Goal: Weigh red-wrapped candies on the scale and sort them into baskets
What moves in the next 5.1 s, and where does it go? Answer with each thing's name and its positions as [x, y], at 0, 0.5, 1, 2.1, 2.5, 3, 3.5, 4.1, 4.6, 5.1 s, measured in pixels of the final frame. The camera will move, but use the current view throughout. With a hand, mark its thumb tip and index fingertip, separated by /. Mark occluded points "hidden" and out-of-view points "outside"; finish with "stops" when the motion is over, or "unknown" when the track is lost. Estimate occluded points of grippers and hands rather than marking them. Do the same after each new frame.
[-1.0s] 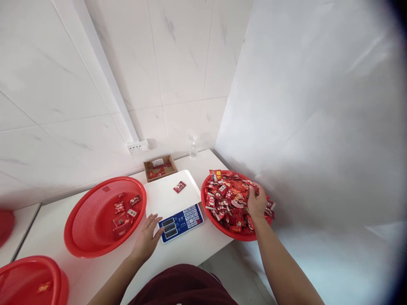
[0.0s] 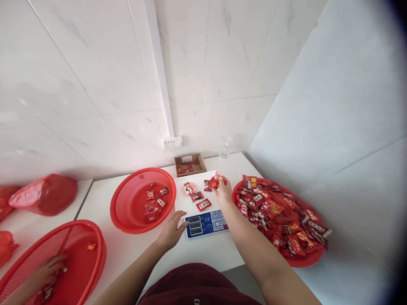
red and white patterned candy packet: hidden [188, 214] [188, 219] [172, 232] [170, 231] [171, 231] [180, 234] [213, 216] [213, 200] [213, 200]
small orange-red candy packet: hidden hidden hidden hidden hidden [201, 185] [209, 190] stops
bunch of red candy packets: hidden [196, 224] [186, 228] [167, 242] [166, 240] [167, 238] [175, 243] [180, 255] [190, 250] [201, 254]
left hand: [188, 223]/[188, 215] [192, 210]/[199, 215] [183, 214]/[189, 219] [167, 227]/[171, 232] [167, 224]/[170, 229] [168, 223]/[171, 228] [178, 227]/[181, 232] [186, 237]/[187, 243] [196, 263]/[195, 247] [208, 264]/[203, 253]
right hand: [221, 177]/[221, 177] [193, 210]/[193, 210] [200, 208]/[200, 209] [196, 194]/[198, 189] [177, 194]/[179, 185] [201, 186]/[199, 186] [198, 212]/[196, 206] [211, 215]/[210, 214] [192, 251]/[184, 245] [199, 250]/[199, 265]

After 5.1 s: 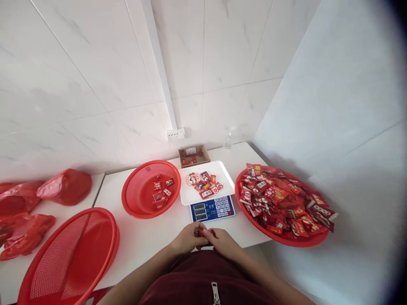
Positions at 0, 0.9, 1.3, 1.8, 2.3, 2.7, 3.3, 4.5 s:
red plastic basket: [151, 189] [151, 189] [151, 189] [144, 193] [129, 223] [95, 258] [100, 210] [100, 210]
red plastic basket: [70, 257] [70, 257] [70, 257] [70, 257] [55, 234] [110, 190] [144, 189] [144, 180]
bunch of red candy packets: [205, 233] [243, 234] hidden hidden hidden hidden hidden hidden
left hand: [211, 241]/[206, 232] [230, 232]/[224, 221] [203, 193]/[196, 180] [134, 209]/[120, 198] [102, 221]/[97, 214] [104, 221]/[117, 209] [154, 212]/[156, 205] [192, 172]/[194, 171]
right hand: [202, 229]/[203, 243] [245, 220]/[232, 219] [266, 211]/[261, 212] [261, 211]/[260, 214] [260, 211]/[260, 211] [258, 212]/[260, 212] [256, 212]/[258, 213] [255, 212]/[255, 213]

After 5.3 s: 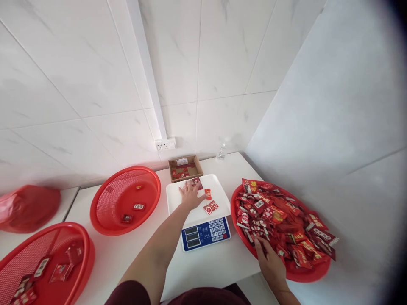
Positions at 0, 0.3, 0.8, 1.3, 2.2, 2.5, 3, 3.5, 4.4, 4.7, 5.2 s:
dark red candy packet: [197, 183] [209, 186] [206, 195] [165, 183] hidden hidden hidden hidden hidden hidden hidden
red and white patterned candy packet: [211, 207] [196, 192] hidden hidden hidden hidden hidden hidden hidden hidden hidden
bunch of red candy packets: hidden hidden hidden hidden hidden hidden [228, 252] [205, 257] [214, 264] [205, 272] [154, 275]
large red candy packet: hidden hidden hidden hidden hidden hidden hidden hidden hidden [267, 210] [197, 201]
left hand: [207, 196]/[199, 183] [216, 205]/[212, 193] [203, 198]/[204, 197] [164, 189]/[162, 184] [164, 201]/[171, 192] unknown
right hand: [255, 240]/[253, 239] [255, 240]/[253, 239] [255, 240]/[253, 239] [255, 240]/[253, 238] [253, 241]/[253, 238] [257, 239]/[256, 236] [236, 244]/[223, 240] [264, 241]/[270, 227] [316, 226]/[314, 221] [265, 211]/[264, 205] [203, 196]/[208, 197]

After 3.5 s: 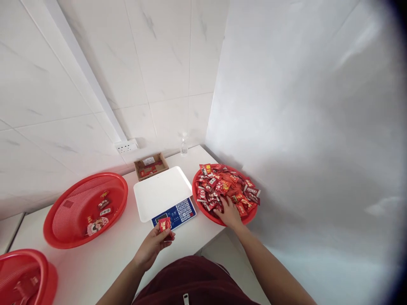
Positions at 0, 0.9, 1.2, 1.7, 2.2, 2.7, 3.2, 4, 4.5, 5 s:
bunch of red candy packets: [166, 229] [173, 232] [165, 239] [121, 260] [133, 246] [138, 244] [139, 246] [130, 241] [133, 248] [136, 246]
large red candy packet: hidden hidden [211, 183] [163, 192] [165, 191] [166, 189] [167, 188] [167, 187] [194, 195] hidden
left hand: [170, 227]/[171, 225] [175, 226]/[177, 231] [165, 230]/[167, 234] [124, 248]/[126, 250] [134, 237]/[137, 240] [140, 234]/[143, 236] [141, 235]/[144, 237] [131, 226]/[136, 224] [136, 237]/[139, 230] [140, 235]/[143, 230]
right hand: [216, 208]/[221, 197] [242, 185]/[243, 183] [209, 183]/[211, 180] [167, 186]/[172, 186] unknown

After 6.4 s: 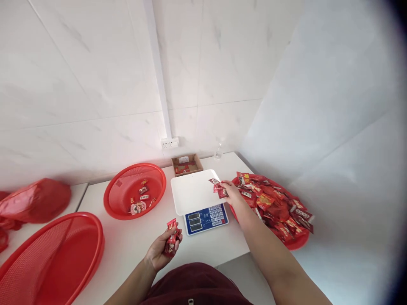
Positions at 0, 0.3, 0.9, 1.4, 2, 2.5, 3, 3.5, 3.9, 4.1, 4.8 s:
bunch of red candy packets: [171, 238] [162, 241] [165, 240] [166, 240] [175, 243] [180, 245] [173, 246] [174, 245] [175, 245] [172, 247] [161, 249]
red candy packet with white print: [215, 182] [186, 184] stops
red candy packet with white label: hidden hidden hidden [198, 193] [190, 203] stops
bright red candy packet: hidden hidden hidden hidden [179, 229] [204, 212] [208, 193] stops
small orange-red candy packet: hidden hidden hidden hidden hidden hidden hidden hidden hidden [244, 200] [207, 201]
left hand: [175, 228]/[176, 226] [167, 231]/[167, 227] [169, 229]/[170, 227] [169, 230]/[170, 228] [183, 234]/[181, 231] [187, 229]/[185, 228] [177, 234]/[177, 224] [178, 233]/[175, 227] [179, 232]/[177, 224] [177, 233]/[175, 226] [165, 235]/[163, 229]
right hand: [219, 183]/[223, 182] [203, 181]/[207, 183] [210, 179]/[213, 178] [198, 186]/[198, 183] [184, 219]/[180, 215] [208, 206]/[209, 206] [232, 203]/[231, 198] [261, 213]/[254, 209] [244, 205]/[245, 201] [243, 202]/[243, 199] [183, 196]/[185, 184]

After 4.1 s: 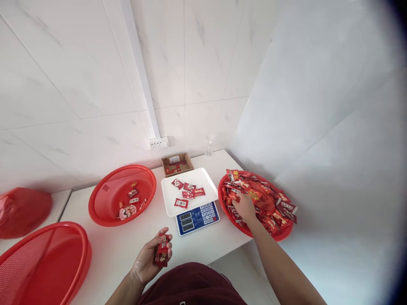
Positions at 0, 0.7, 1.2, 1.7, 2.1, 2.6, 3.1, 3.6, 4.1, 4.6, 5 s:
red plastic basket: [41, 265] [41, 265] [41, 265] [41, 265] [41, 265] [41, 265] [59, 229] [68, 212] [120, 207] [122, 208] [128, 205]
red plastic basket: [122, 195] [122, 195] [122, 195] [122, 195] [122, 195] [123, 197] [111, 226] [91, 275] [18, 266] stops
bunch of red candy packets: [162, 252] [150, 255] [160, 245] [204, 227] [233, 215] hidden hidden hidden hidden hidden hidden
small orange-red candy packet: [234, 197] [198, 200] stops
left hand: [167, 236]/[165, 229] [154, 239]/[152, 233] [161, 237]/[160, 228] [203, 236]/[203, 214] [192, 225]/[188, 205] [144, 219]/[141, 209] unknown
right hand: [233, 199]/[233, 196] [173, 197]/[175, 185] [179, 210]/[177, 206] [197, 213]/[184, 220] [231, 206]/[230, 212] [236, 215]/[241, 209] stops

